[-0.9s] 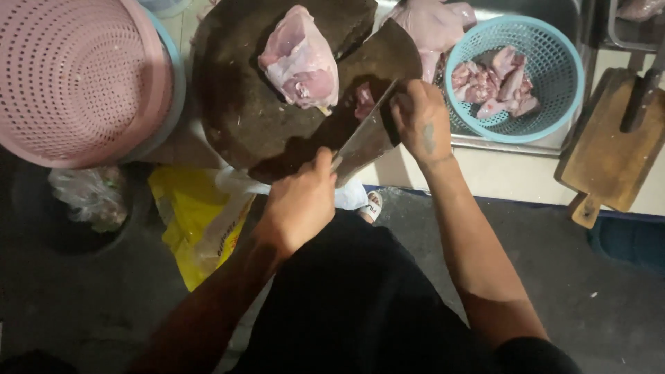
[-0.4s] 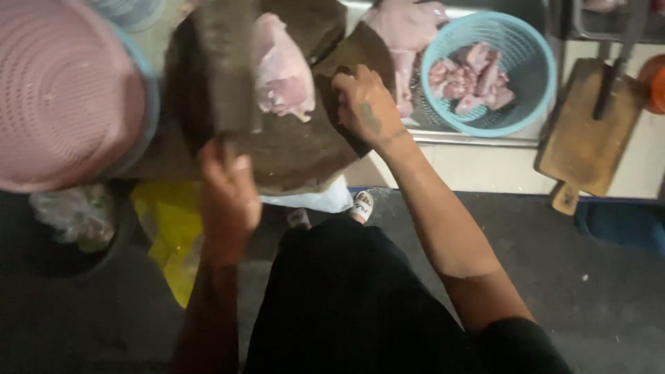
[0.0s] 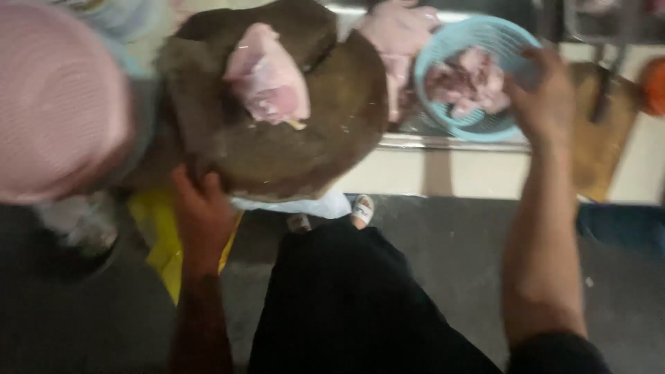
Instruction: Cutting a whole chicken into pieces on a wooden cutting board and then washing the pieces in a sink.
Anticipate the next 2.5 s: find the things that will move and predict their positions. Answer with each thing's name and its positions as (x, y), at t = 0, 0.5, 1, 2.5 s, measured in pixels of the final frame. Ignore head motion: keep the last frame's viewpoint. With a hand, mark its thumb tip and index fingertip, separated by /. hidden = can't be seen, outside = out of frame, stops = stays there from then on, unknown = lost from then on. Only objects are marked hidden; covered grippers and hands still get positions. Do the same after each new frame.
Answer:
metal cleaver with wooden handle: (194, 102) (205, 100) (199, 78) (213, 74)
large raw chicken piece: (268, 76) (255, 76) (293, 77) (342, 83)
left hand: (211, 175)/(194, 163) (213, 166)/(201, 157) (197, 143)/(179, 123) (308, 110)/(305, 93)
right hand: (498, 79)/(516, 51) (266, 113)/(253, 53) (302, 76)/(284, 33) (328, 102)/(349, 70)

